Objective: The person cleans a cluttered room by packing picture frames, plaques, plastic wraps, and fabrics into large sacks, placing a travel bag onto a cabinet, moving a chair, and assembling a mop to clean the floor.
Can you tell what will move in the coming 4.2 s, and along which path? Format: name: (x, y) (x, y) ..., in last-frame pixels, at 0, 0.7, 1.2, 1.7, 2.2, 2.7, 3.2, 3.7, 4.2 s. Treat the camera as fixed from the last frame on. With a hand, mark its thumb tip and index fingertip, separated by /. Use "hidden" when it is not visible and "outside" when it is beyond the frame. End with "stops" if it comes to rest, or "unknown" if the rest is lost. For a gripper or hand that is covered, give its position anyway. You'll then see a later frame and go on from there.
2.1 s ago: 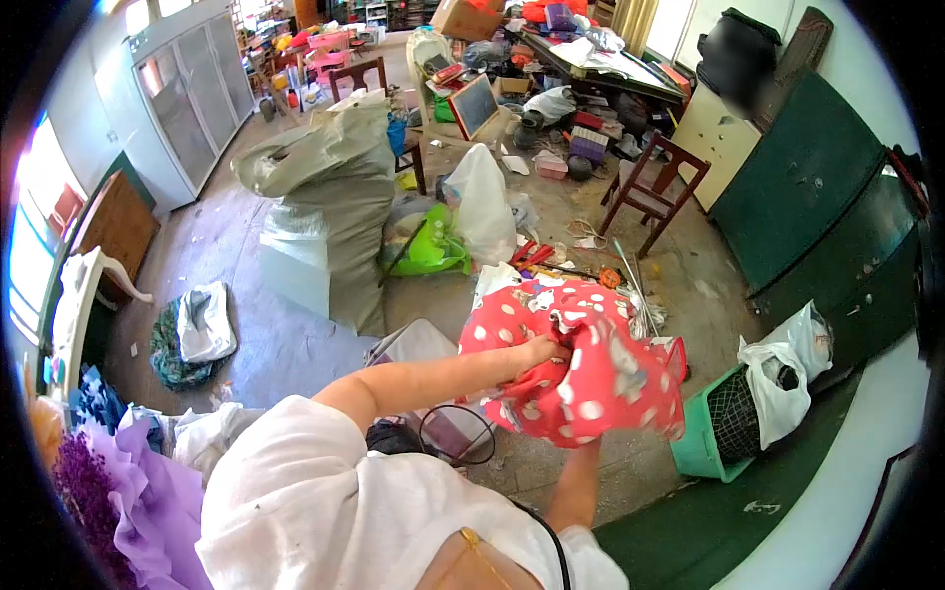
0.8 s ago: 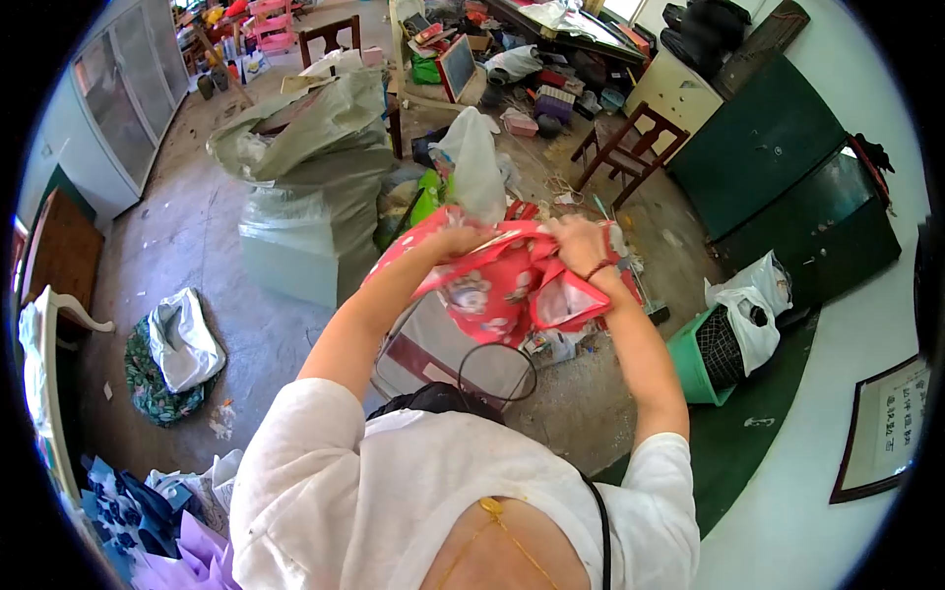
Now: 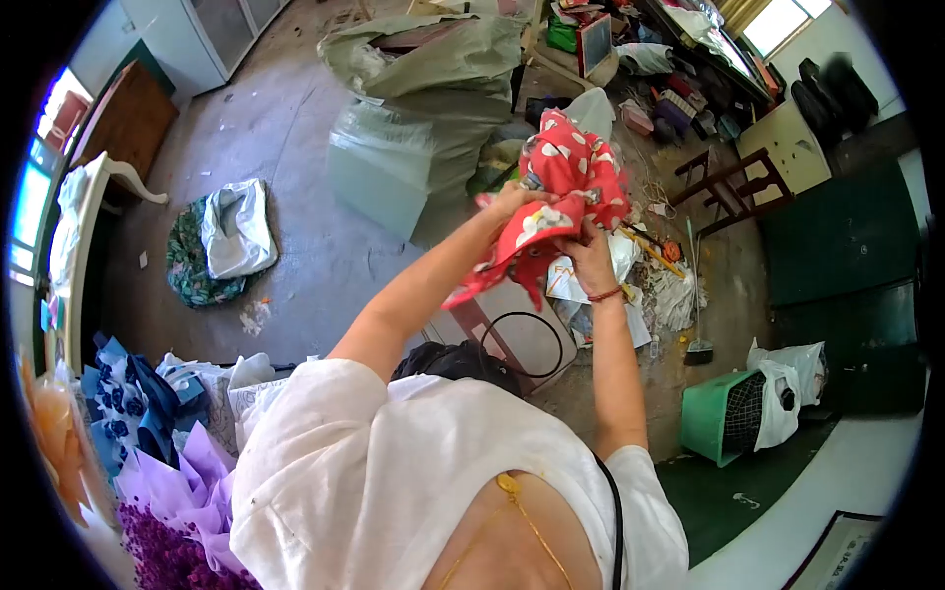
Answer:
red bear-print fabric bag: (549, 206) (493, 159) (517, 160) (513, 207) (617, 293) (660, 389) (683, 397) (695, 470) (698, 474)
left hand: (552, 200)/(551, 197) (523, 237)/(560, 207) (488, 137)/(493, 108) (583, 131)/(581, 137) (689, 278)/(687, 281) (741, 377)/(738, 375) (786, 343)/(781, 351) (759, 464)/(756, 467) (764, 493)/(760, 494)
right hand: (559, 240)/(561, 216) (599, 187)/(589, 182) (597, 161)/(580, 158) (629, 244)/(616, 242) (608, 287)/(608, 284) (647, 376)/(645, 373) (629, 502)/(630, 498) (632, 574)/(638, 572) (662, 454)/(665, 451)

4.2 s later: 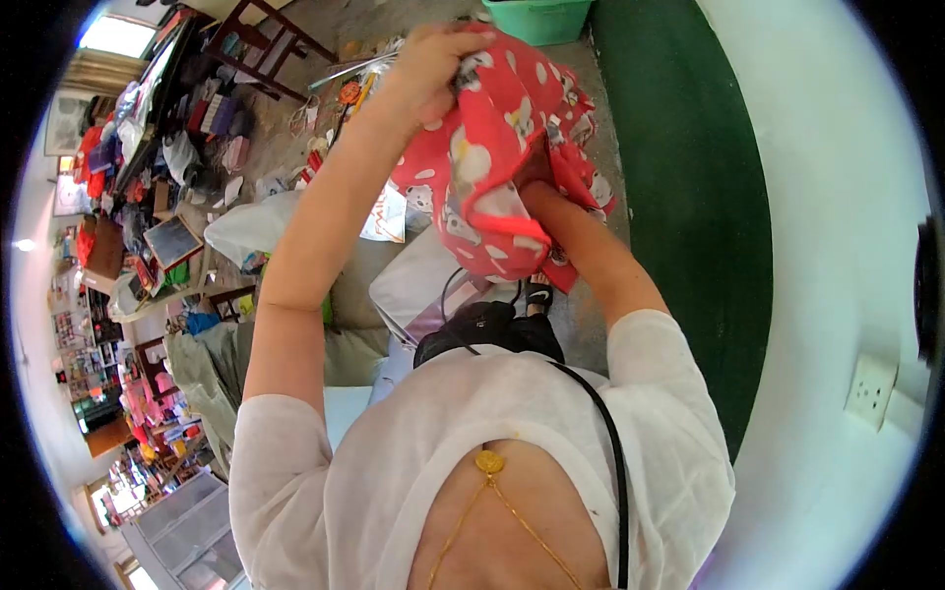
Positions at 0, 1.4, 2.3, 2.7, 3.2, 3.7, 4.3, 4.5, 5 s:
red bear-print fabric bag: (502, 155) outside (460, 32) (456, 14) (402, 25) (323, 228) (316, 446) (304, 463) (258, 441)
cream cloth: hidden hidden outside (468, 1) hidden hidden hidden hidden hidden
right hand: (504, 179)/(504, 167) outside outside outside (414, 40)/(408, 55) (375, 165)/(380, 178) (296, 390)/(285, 394) (269, 407)/(268, 420) (217, 414)/(206, 412)

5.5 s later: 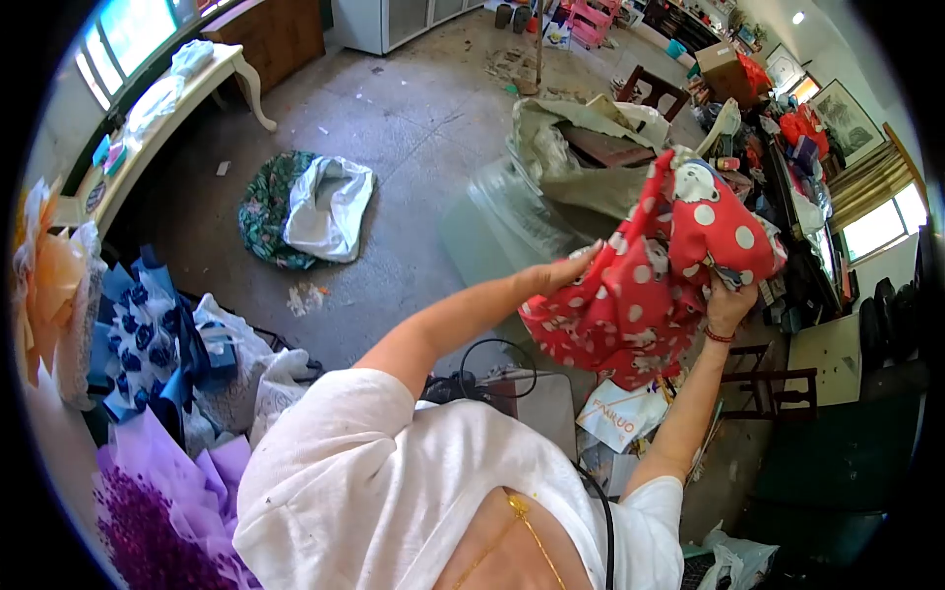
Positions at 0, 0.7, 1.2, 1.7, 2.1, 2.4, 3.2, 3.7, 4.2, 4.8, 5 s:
red bear-print fabric bag: (650, 273) (645, 199) (648, 152) (660, 108) (591, 106) (631, 98) (620, 103) (618, 106) (604, 136) stops
large gray-green woven sack: (554, 184) (554, 184) (554, 184) (554, 184) (557, 212) (582, 192) (567, 201) (570, 151) (582, 138) (595, 165) (596, 162)
left hand: (601, 250)/(619, 277) (694, 157)/(699, 153) (703, 130)/(702, 118) (539, 144)/(525, 157) (551, 120)/(550, 129) (558, 102)/(550, 96) (559, 179)/(562, 174) (615, 145)/(627, 141) (621, 140)/(631, 136) (621, 147)/(626, 129) (612, 153)/(623, 132)
right hand: (715, 268)/(728, 257) (686, 209)/(704, 191) (697, 157)/(704, 158) (703, 119)/(712, 124) (606, 121)/(615, 120) (653, 105)/(660, 102) (635, 127)/(642, 116) (629, 121)/(631, 112) (603, 154)/(602, 158) (658, 166)/(657, 169) (648, 186)/(654, 176)

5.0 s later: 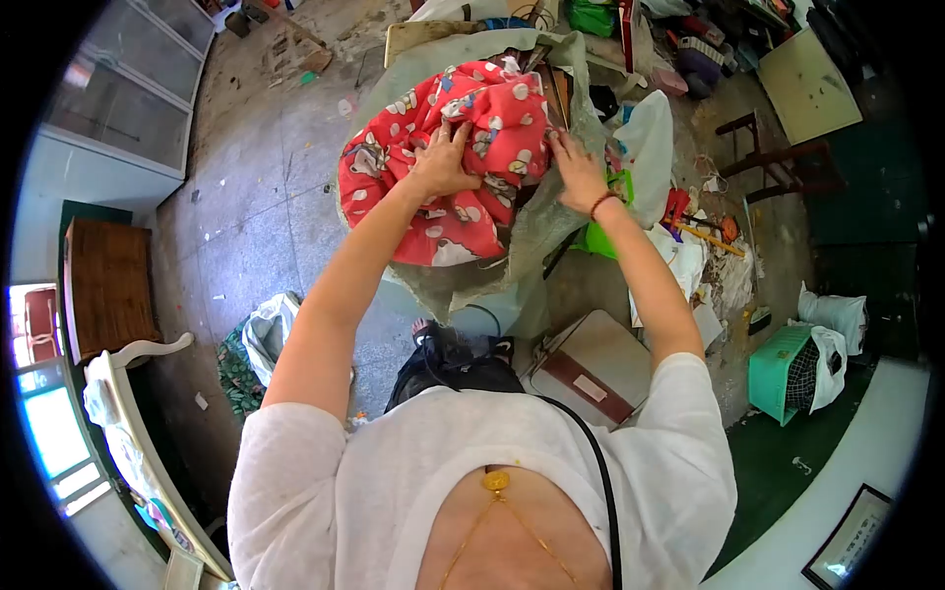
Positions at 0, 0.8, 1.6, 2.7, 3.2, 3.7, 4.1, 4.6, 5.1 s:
red bear-print fabric bag: (446, 159) (527, 148) (517, 140) (526, 179) (526, 183) (438, 163) (451, 145) (467, 125) (509, 147)
beige travel bag with brown stripe: (594, 372) (594, 372) (594, 372) (594, 372) (594, 372) (594, 372) (634, 364) (694, 427) (705, 522)
large gray-green woven sack: (472, 221) (509, 185) (488, 176) (476, 214) stops
left hand: (481, 182)/(466, 123) (553, 175)/(558, 159) (562, 152)/(567, 125) (521, 206)/(544, 162) (539, 205)/(556, 180) (471, 196)/(483, 176) (464, 192)/(474, 174) (484, 183)/(496, 165) (640, 313)/(655, 294)
right hand: (564, 173)/(562, 147) (664, 173)/(663, 174) (571, 188)/(569, 181) (570, 366)/(576, 362) (545, 429)/(541, 426) (547, 368)/(537, 358) (559, 363)/(555, 358) (599, 414)/(598, 414) (595, 474)/(597, 474)

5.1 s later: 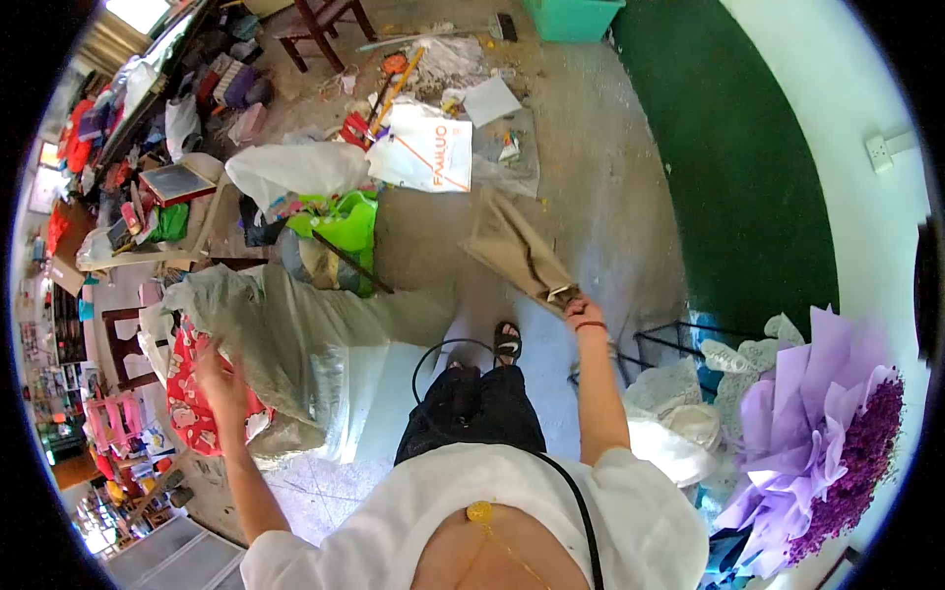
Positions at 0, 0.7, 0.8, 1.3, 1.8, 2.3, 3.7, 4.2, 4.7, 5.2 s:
beige travel bag with brown stripe: (520, 254) (527, 245) (533, 218) (499, 119) (474, 54) (590, 11) outside outside outside hidden
left hand: (238, 353)/(223, 338) (537, 241)/(541, 225) (536, 212)/(541, 201) (474, 81)/(482, 71) (487, 15)/(497, 4) (457, 20)/(450, 26) unknown
right hand: (582, 296)/(579, 295) (594, 228)/(597, 236) (607, 203)/(608, 215) (642, 128)/(672, 75) (590, 65)/(602, 51) (638, 10)/(646, 3) outside outside unknown

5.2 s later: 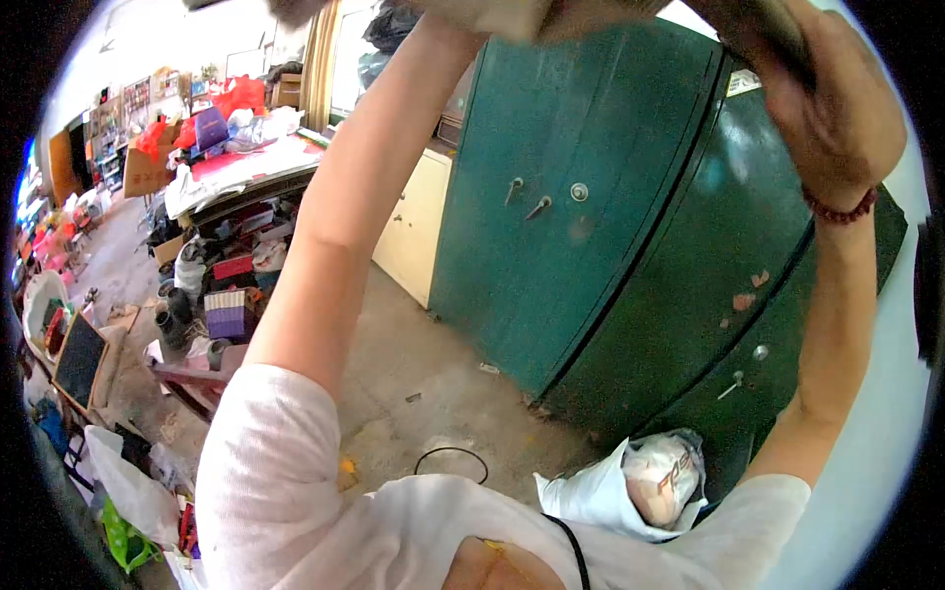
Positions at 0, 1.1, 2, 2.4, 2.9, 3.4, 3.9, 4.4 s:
beige travel bag with brown stripe: (591, 18) (625, 31) hidden hidden hidden hidden hidden hidden
dark red wooden chair: (192, 383) (192, 383) (192, 383) (192, 383) (268, 352) (296, 296) (317, 305) (350, 298)
left hand: outside (608, 35)/(614, 36) (415, 253)/(412, 262) unknown
right hand: (760, 42)/outside outside (647, 21)/(648, 12) unknown

